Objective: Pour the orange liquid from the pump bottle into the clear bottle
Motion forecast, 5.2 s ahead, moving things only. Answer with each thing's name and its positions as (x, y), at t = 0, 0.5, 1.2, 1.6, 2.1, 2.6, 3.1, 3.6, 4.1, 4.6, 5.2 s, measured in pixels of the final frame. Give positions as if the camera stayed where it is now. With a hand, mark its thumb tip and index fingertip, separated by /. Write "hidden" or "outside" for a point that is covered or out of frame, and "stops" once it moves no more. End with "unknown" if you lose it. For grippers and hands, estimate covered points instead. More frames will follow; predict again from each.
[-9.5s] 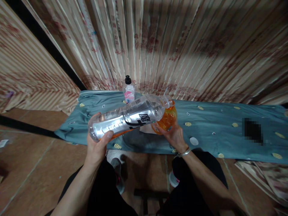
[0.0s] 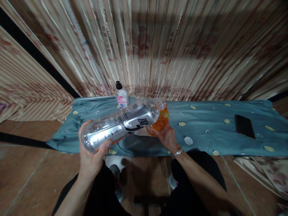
clear plastic bottle with silver label: (122, 125) (121, 125) (122, 125) (122, 124) (122, 125) (122, 125) (123, 126) (125, 125) (125, 126) (126, 127) (127, 129)
left hand: (110, 138)/(93, 121) (110, 139)/(92, 121) (112, 138)/(92, 122) (112, 139)/(93, 121) (111, 139)/(93, 121) (110, 143)/(89, 120) (115, 145)/(90, 120) (117, 144)/(95, 120) (117, 144)/(95, 123) (118, 147)/(96, 126) (120, 151)/(97, 132)

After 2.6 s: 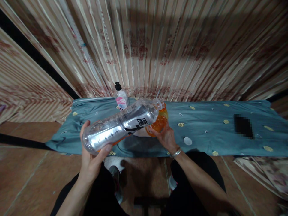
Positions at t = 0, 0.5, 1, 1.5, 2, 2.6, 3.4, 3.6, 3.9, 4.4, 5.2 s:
clear plastic bottle with silver label: (122, 126) (122, 126) (124, 126) (124, 127) (125, 127) (126, 130) (127, 131) (128, 131) (128, 132) (128, 134) (127, 135)
left hand: (109, 143)/(88, 121) (114, 146)/(90, 121) (116, 145)/(94, 121) (116, 145)/(94, 124) (117, 148)/(95, 127) (119, 152)/(96, 133) (120, 155)/(95, 135) (121, 155)/(94, 135) (121, 156)/(93, 136) (122, 157)/(92, 143) (123, 157)/(94, 145)

